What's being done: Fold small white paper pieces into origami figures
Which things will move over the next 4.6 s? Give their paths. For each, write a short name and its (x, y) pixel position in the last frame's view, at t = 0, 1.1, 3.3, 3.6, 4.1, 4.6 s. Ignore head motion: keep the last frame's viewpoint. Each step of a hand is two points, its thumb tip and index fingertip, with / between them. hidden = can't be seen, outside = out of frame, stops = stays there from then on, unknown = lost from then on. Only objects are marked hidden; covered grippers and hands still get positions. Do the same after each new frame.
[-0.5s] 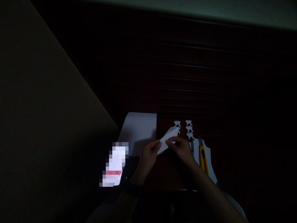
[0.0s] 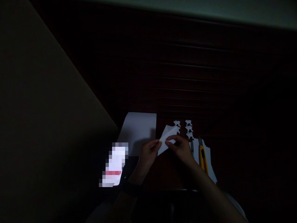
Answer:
small creased white paper: (167, 138) (165, 140) (166, 146) (166, 145) stops
left hand: (163, 143)/(163, 141) (162, 143)/(162, 142) (166, 147)/(162, 154) (165, 147)/(162, 154) (165, 146)/(159, 154) (165, 147)/(164, 155)
right hand: (168, 142)/(168, 140) (169, 142)/(169, 140) (171, 142)/(174, 137) (172, 140)/(172, 142) (169, 144)/(171, 149) (170, 141)/(171, 146)

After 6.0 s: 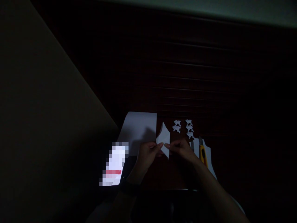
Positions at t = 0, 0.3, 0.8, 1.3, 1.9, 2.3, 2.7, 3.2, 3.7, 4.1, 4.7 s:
small creased white paper: (164, 139) (163, 139) (163, 138) (161, 136) (161, 136) (161, 136) (160, 134) (157, 137) (161, 142) (159, 141) (157, 136)
right hand: (168, 145)/(169, 152) (168, 146)/(169, 152) (167, 147)/(169, 154) (166, 148)/(166, 154) (167, 150)/(164, 154) (166, 151)/(165, 156) (166, 149)/(163, 154) (164, 150)/(167, 158) (171, 139)/(169, 145) (168, 147)/(168, 152) (168, 152)/(166, 160)

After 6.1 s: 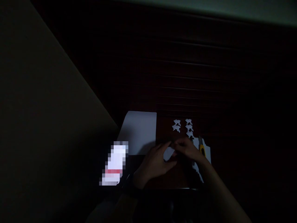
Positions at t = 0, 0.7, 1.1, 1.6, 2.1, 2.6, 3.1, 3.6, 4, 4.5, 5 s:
small creased white paper: (168, 154) (166, 156) (163, 157) (163, 163) (162, 164) (162, 164) (160, 165) (161, 166) (162, 166) (160, 167) (160, 168)
left hand: (175, 160)/(173, 141) (166, 144)/(168, 149) (164, 143)/(162, 152) (168, 149)/(167, 152) (168, 150)/(171, 146) (163, 149)/(170, 142) (170, 151)/(169, 155) (169, 148)/(169, 151) (170, 149)/(169, 153) (171, 152)/(169, 155) (172, 153)/(167, 156)
right hand: (173, 145)/(174, 151) (174, 145)/(173, 140) (176, 144)/(173, 141) (178, 146)/(175, 143) (177, 146)/(176, 143) (177, 145)/(176, 143) (173, 147)/(171, 143) (170, 143)/(169, 144) (171, 144)/(170, 145) (170, 144)/(169, 146) (169, 144)/(168, 147)

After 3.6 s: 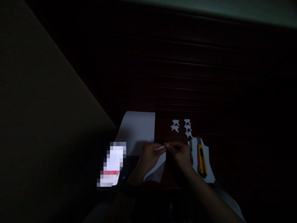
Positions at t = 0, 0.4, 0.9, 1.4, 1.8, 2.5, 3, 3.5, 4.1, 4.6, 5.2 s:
small creased white paper: (157, 167) (158, 166) (156, 168) (156, 169) (157, 170) (159, 169) (160, 168) (160, 167) (162, 167) (164, 166) (163, 165)
left hand: (166, 149)/(166, 152) (167, 149)/(166, 154) (167, 153)/(166, 156) (168, 154)/(163, 157) (169, 154)/(165, 159) (171, 155)/(170, 158) (170, 149)/(170, 157) (170, 150)/(170, 154) (167, 148)/(164, 158) (167, 150)/(160, 159) (166, 149)/(164, 157)
right hand: (167, 144)/(166, 145) (168, 144)/(167, 145) (166, 145)/(166, 146) (166, 144)/(165, 147) (166, 144)/(166, 148) (167, 144)/(167, 148) (167, 143)/(167, 148) (171, 139)/(167, 146) (169, 142)/(167, 146) stops

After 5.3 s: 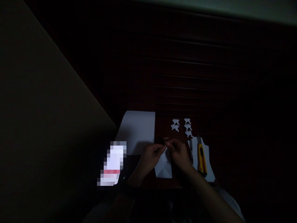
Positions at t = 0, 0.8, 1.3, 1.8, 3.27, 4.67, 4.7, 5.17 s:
small creased white paper: (164, 164) (163, 167) (163, 167) (165, 165) (167, 159) (161, 147) stops
left hand: (166, 147)/(165, 154) (165, 148)/(166, 152) (166, 149)/(165, 155) (167, 149)/(165, 155) (164, 148)/(161, 156) (158, 142)/(160, 143) (157, 141)/(159, 144) (157, 141)/(160, 146)
right hand: (168, 143)/(167, 146) (168, 143)/(167, 147) (168, 143)/(168, 146) (171, 141)/(170, 144) (176, 137)/(176, 140) unknown

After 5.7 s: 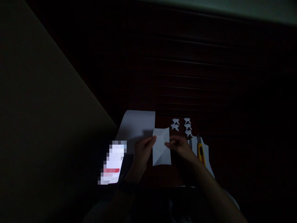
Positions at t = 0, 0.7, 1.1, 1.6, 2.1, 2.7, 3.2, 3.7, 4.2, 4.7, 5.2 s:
small creased white paper: (161, 146) (166, 149) (165, 149) (166, 148) (163, 149) (164, 152) (165, 153) (167, 152) (166, 151) (166, 150) (165, 152)
left hand: (156, 139)/(158, 138) (161, 140)/(163, 141) (159, 137)/(163, 142) (162, 142)/(162, 140) (161, 141)/(162, 140) (161, 142)/(164, 143) (162, 143)/(164, 143) (164, 145)/(164, 144) (163, 145)/(164, 143) stops
right hand: (167, 144)/(166, 141) (166, 140)/(166, 137) (167, 141)/(165, 137) (169, 139)/(168, 136) (172, 136)/(169, 141) (168, 139)/(166, 142) (167, 141)/(166, 146) (167, 140)/(166, 144) (170, 137)/(175, 148) (171, 139)/(169, 144) (171, 139)/(167, 142)

